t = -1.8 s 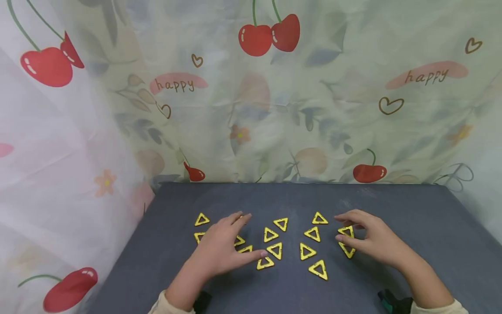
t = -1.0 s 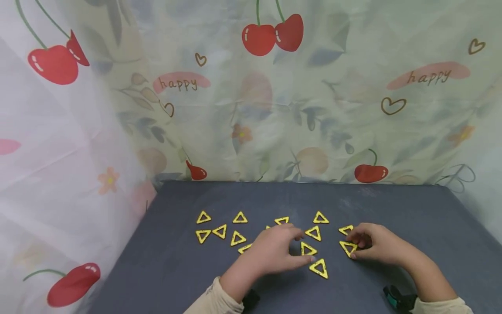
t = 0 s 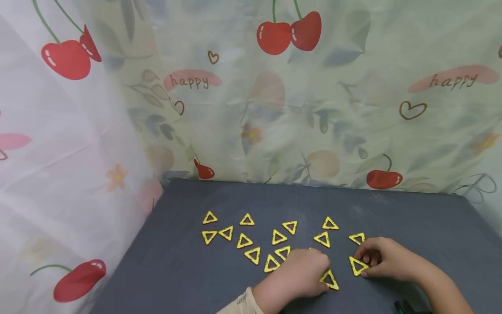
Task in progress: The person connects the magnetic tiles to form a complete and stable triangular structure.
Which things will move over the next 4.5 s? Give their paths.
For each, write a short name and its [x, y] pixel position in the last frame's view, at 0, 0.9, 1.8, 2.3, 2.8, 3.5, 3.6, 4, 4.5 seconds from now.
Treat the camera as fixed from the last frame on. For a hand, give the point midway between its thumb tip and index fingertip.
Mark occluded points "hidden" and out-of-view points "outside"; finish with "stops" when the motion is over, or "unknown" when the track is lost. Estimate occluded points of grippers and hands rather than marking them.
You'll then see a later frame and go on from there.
yellow and red triangular magnetic tile: [358, 266] [353, 269] [341, 272] [338, 270] stops
yellow and red triangular magnetic tile: [329, 280] [329, 274] [329, 274] stops
left hand: [321, 280] [318, 273] [317, 273] [317, 270] [310, 246] [310, 255] stops
right hand: [355, 263] [349, 266] [337, 269] [333, 266] stops

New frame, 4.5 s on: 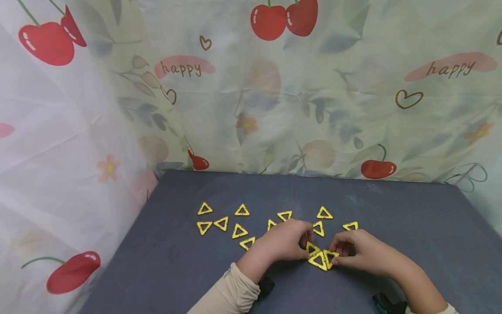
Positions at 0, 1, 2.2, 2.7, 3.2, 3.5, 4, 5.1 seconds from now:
yellow and red triangular magnetic tile: [330, 258] [324, 258] [321, 256] [315, 255] [315, 258] [316, 259] [318, 261] [319, 261]
yellow and red triangular magnetic tile: [351, 227] [351, 227] [352, 234] [350, 246] [334, 257] [331, 258] [329, 259] [327, 259]
left hand: [308, 246] [316, 251] [316, 255] [311, 256] stops
right hand: [327, 255] [326, 248] [345, 235] [343, 246] [328, 256] [328, 257] [331, 258] [325, 250]

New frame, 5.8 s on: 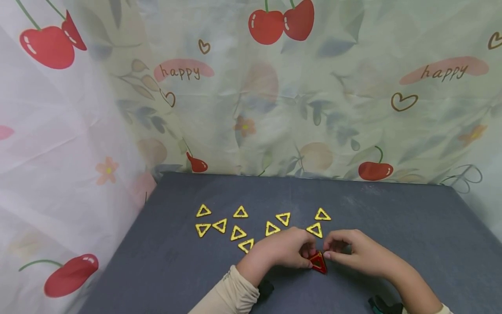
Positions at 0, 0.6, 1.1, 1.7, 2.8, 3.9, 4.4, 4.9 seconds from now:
yellow and red triangular magnetic tile: [322, 215] [322, 215] [322, 215] [322, 216] [331, 229] [322, 231] stops
left hand: [309, 258] [306, 247] [307, 223] [311, 223] [311, 228] [310, 230] [307, 221] [282, 206]
right hand: [321, 250] [325, 242] [324, 226] [316, 212] [331, 228] [321, 227] [316, 225] [316, 225]

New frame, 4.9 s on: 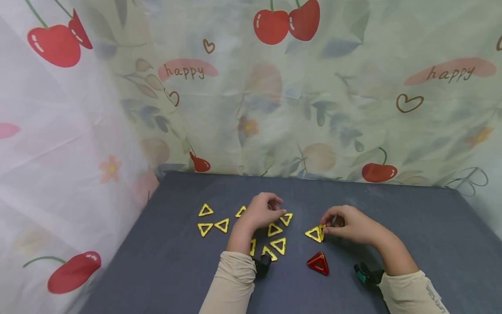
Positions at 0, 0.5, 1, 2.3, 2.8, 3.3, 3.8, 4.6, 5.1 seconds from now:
yellow and red triangular magnetic tile: [286, 219] [285, 219] [290, 221] [307, 227] [310, 229] stops
left hand: [285, 206] [283, 214] [288, 217] [304, 219] [307, 221] [308, 222] [296, 214] [272, 225] [274, 229]

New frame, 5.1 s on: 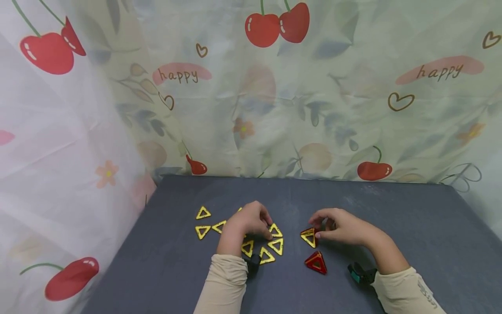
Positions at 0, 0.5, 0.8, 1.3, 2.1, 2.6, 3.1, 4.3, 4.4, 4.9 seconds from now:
yellow and red triangular magnetic tile: [275, 231] [283, 230] [288, 231] [293, 232] [299, 235] [299, 235] [299, 235] [305, 234] stops
left hand: [271, 229] [280, 229] [283, 229] [288, 230] [293, 232] [293, 233] [294, 233] [303, 228] stops

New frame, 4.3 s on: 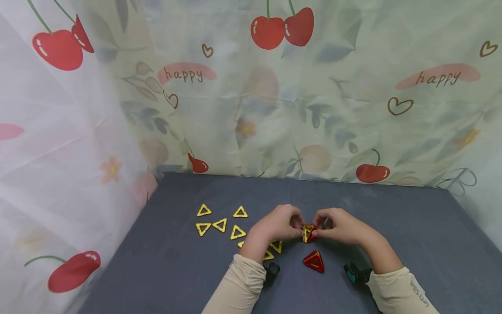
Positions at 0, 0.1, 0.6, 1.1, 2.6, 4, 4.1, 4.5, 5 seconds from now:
left hand: [302, 227] [303, 226] [304, 226] [300, 220] [262, 245] [259, 254] stops
right hand: [310, 229] [310, 229] [310, 229] [310, 228] [266, 238] [277, 247] [276, 248] [275, 251] [273, 250]

